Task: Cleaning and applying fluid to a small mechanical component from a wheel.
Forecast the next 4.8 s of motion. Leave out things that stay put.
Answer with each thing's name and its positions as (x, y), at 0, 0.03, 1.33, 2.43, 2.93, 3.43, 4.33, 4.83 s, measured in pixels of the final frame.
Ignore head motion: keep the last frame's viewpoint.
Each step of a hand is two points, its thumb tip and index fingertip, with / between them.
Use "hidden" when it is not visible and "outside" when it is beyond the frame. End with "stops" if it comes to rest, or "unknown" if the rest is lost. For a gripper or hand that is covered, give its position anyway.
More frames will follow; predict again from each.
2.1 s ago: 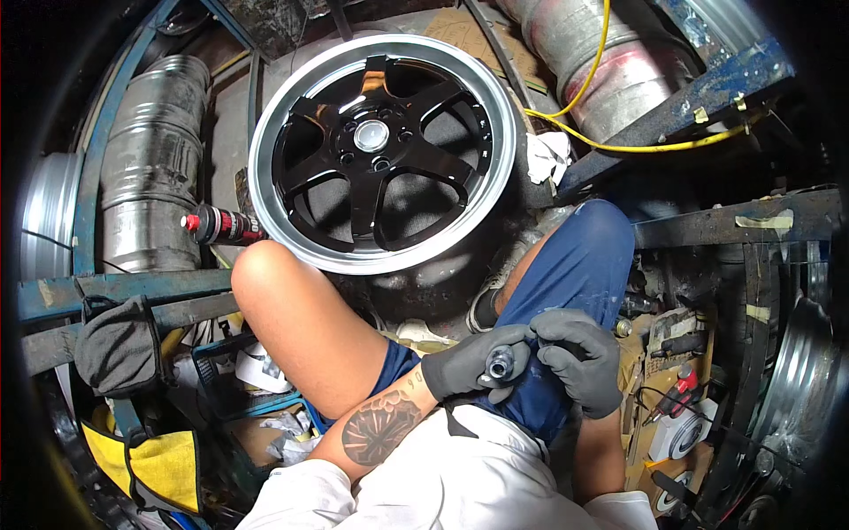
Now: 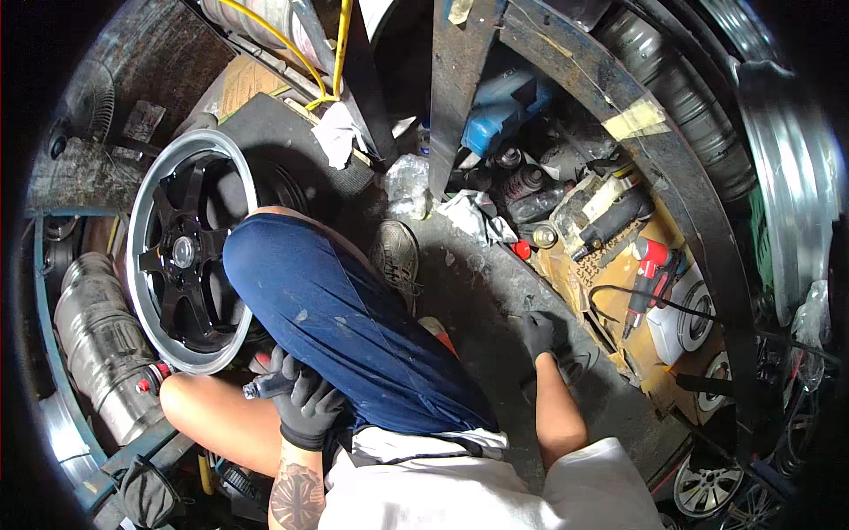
small clear paint bottle: (267, 387) (266, 387) (261, 409) (267, 404) (273, 402) (300, 410) (300, 421) (284, 392)
thin paintbrush: hidden hidden hidden (505, 257) (425, 280) (392, 376) (377, 368) (335, 411)
left hand: (268, 347)/(283, 376) (266, 347)/(283, 375) (260, 371)/(271, 402) (267, 361)/(280, 395) (272, 362)/(285, 389) (277, 371)/(305, 386) (259, 382)/(300, 366) (243, 376)/(276, 364)
right hand: (528, 314)/(526, 314) (527, 314)/(525, 314) (509, 284)/(507, 280) (526, 224)/(502, 227) (460, 249)/(439, 268) (421, 384)/(421, 378) (403, 373)/(402, 373) (358, 423)/(338, 416)

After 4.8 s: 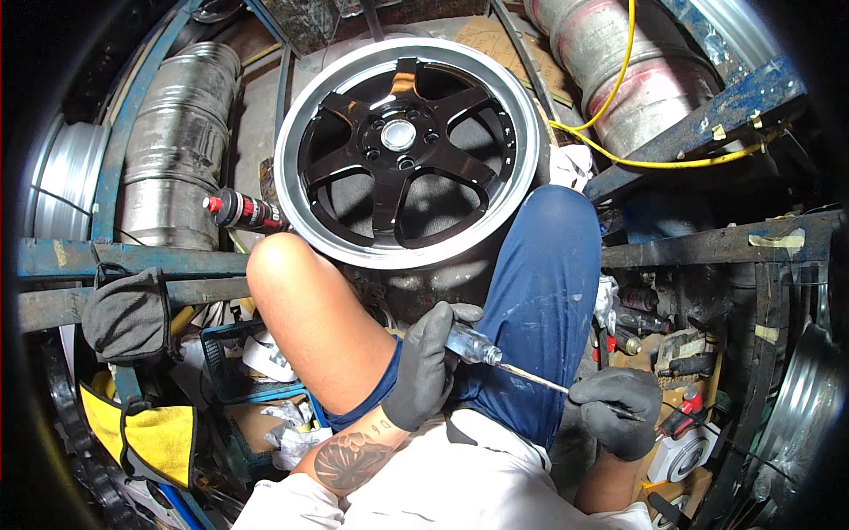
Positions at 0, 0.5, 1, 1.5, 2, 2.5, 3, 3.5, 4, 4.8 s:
small clear paint bottle: (472, 346) (479, 352) (480, 351) (484, 352) (478, 357) (474, 357) (475, 355) (477, 355) (479, 352) (514, 350)
thin paintbrush: (568, 391) (544, 384) (532, 367) (537, 365) (541, 364) (526, 374) (535, 368) (538, 369) (539, 366) (574, 356)
left hand: (437, 304)/(475, 316) (453, 312)/(480, 335) (446, 312)/(486, 333) (443, 305)/(489, 340) (441, 305)/(487, 347) (444, 307)/(482, 351) (446, 307)/(482, 352) (454, 310)/(485, 349) (455, 307)/(485, 346) (478, 323)/(508, 325)
right hand: (583, 407)/(580, 396) (547, 393)/(544, 380) (534, 376)/(534, 361) (536, 370)/(533, 358) (543, 366)/(537, 354) (533, 383)/(528, 369) (532, 378)/(527, 363) (534, 382)/(523, 369) (539, 368)/(537, 356) (576, 355)/(565, 349)

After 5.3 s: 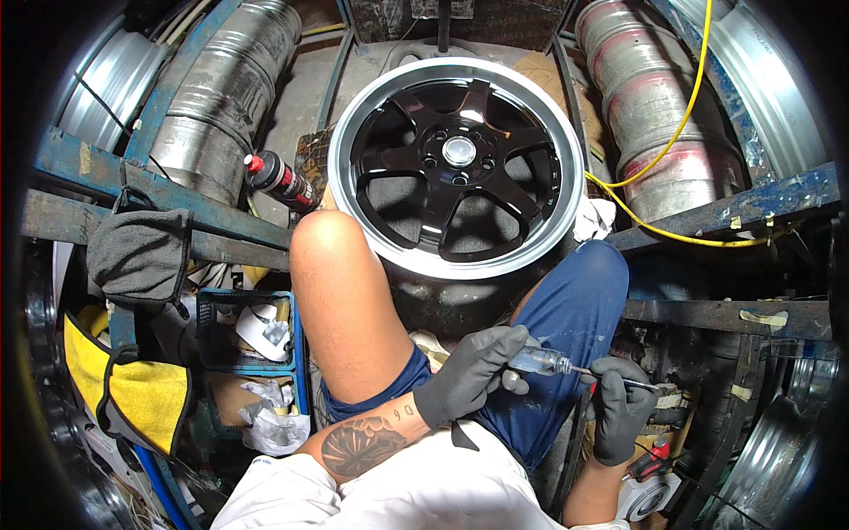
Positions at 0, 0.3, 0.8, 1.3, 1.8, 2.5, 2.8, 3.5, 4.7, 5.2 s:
small clear paint bottle: (539, 362) (536, 368) (530, 361) (510, 356) (504, 364) (525, 364) (522, 366) (527, 357) stops
thin paintbrush: (601, 376) (583, 385) (578, 378) (572, 393) (588, 421) (572, 401) (565, 391) (612, 388) (616, 399) (617, 400)
left hand: (519, 329)/(540, 350) (521, 327)/(538, 354) (513, 324)/(532, 347) (491, 322)/(517, 338) (488, 323)/(518, 341) (510, 327)/(535, 348) (500, 328)/(525, 342) (502, 325)/(522, 332) (509, 341)/(525, 340) (499, 325)/(524, 337)
right hand: (611, 372)/(597, 369) (588, 390)/(579, 379) (580, 381)/(569, 371) (565, 405)/(566, 399) (577, 445)/(569, 429) (570, 408)/(573, 398) (558, 394)/(560, 381) (631, 389)/(623, 381) (636, 406)/(630, 391) (634, 412)/(629, 399)

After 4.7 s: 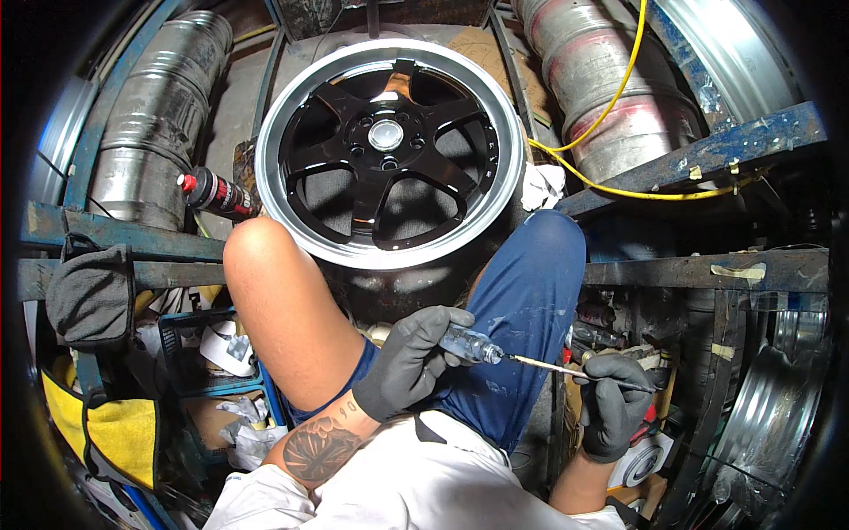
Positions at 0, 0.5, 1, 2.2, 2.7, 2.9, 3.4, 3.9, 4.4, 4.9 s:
thin paintbrush: (580, 375) (580, 377) (580, 379) (572, 383) (554, 394) (549, 392) (554, 396) (563, 399) (568, 393) (575, 394)
left hand: (451, 328)/(469, 324) (437, 312)/(468, 321) (436, 307)/(470, 321) (435, 316)/(468, 330) (436, 311)/(462, 318) (432, 310)/(458, 320) (433, 310)/(462, 322) (430, 307)/(461, 322) stops
right hand: (603, 381)/(594, 365) (601, 388)/(594, 374) (598, 395)/(596, 378) (591, 407)/(592, 388) (563, 413)/(558, 401) (554, 411)/(552, 395) (561, 413)/(559, 398) (571, 420)/(567, 407) (580, 415)/(577, 399) (582, 417)/(585, 394)

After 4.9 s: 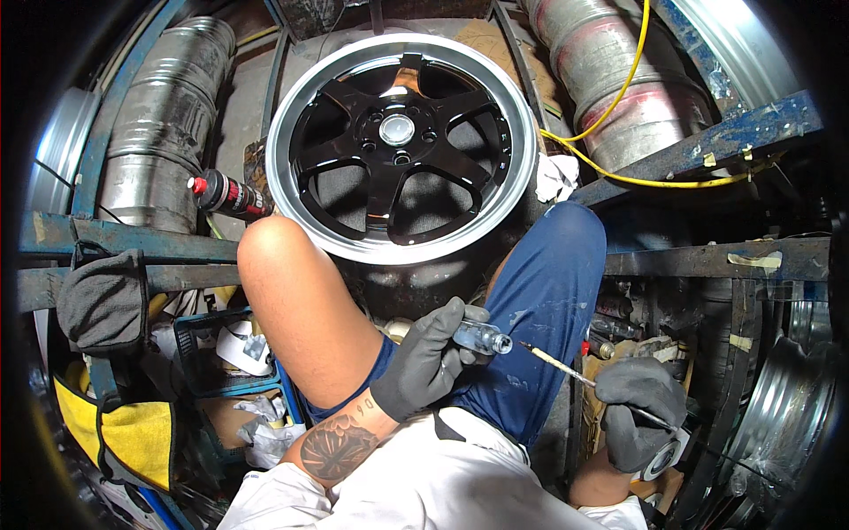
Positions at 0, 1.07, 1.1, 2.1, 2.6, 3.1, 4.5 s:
small clear paint bottle: (482, 338) (467, 365) (467, 363) (491, 508) (482, 352) (483, 344) (476, 342)
thin paintbrush: (597, 387) (586, 407) (586, 405) (664, 371) (608, 400) (558, 376) (551, 362)
left hand: (446, 299)/(480, 317) (442, 315)/(485, 337) (442, 314)/(485, 336) (482, 486)/(528, 462) (441, 305)/(483, 322) (452, 304)/(479, 318) (439, 292)/(467, 318)
right hand: (604, 411)/(607, 387) (605, 434)/(602, 410) (605, 433)/(602, 409) (675, 412)/(680, 371) (629, 423)/(627, 408) (573, 391)/(572, 376) (567, 368)/(556, 355)

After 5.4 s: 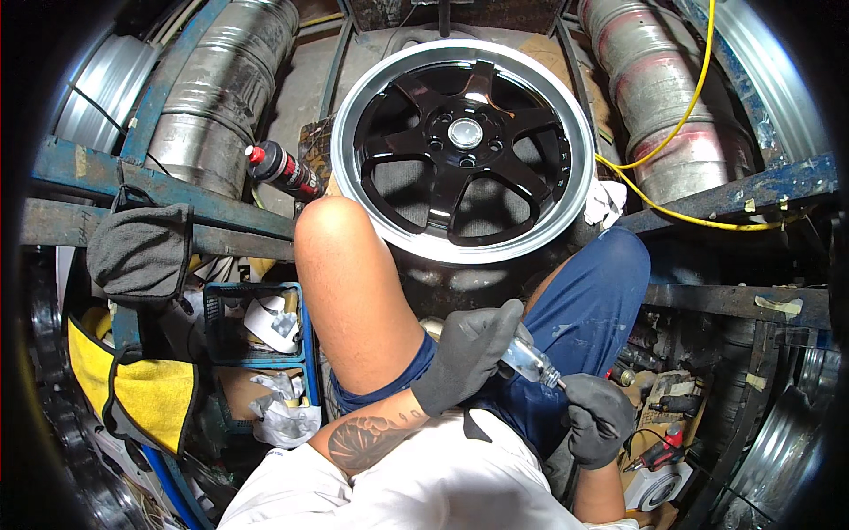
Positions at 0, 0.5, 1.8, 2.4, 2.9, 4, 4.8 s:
small clear paint bottle: (528, 362) (524, 355) (510, 332) (508, 335) (523, 346) (539, 344) (550, 354)
thin paintbrush: (572, 392) (582, 387) (577, 387) (577, 392) (580, 389) (604, 388) (597, 384)
left hand: (516, 302)/(528, 344) (516, 298)/(520, 338) (495, 284)/(518, 284) (500, 287)/(511, 318) (514, 298)/(523, 340) (500, 331)/(528, 301) (525, 343)/(536, 318)
right hand: (567, 408)/(566, 395) (586, 395)/(580, 384) (584, 426)/(586, 400) (572, 408)/(576, 406) (579, 410)/(581, 402) (627, 412)/(618, 395) (611, 398)/(599, 384)

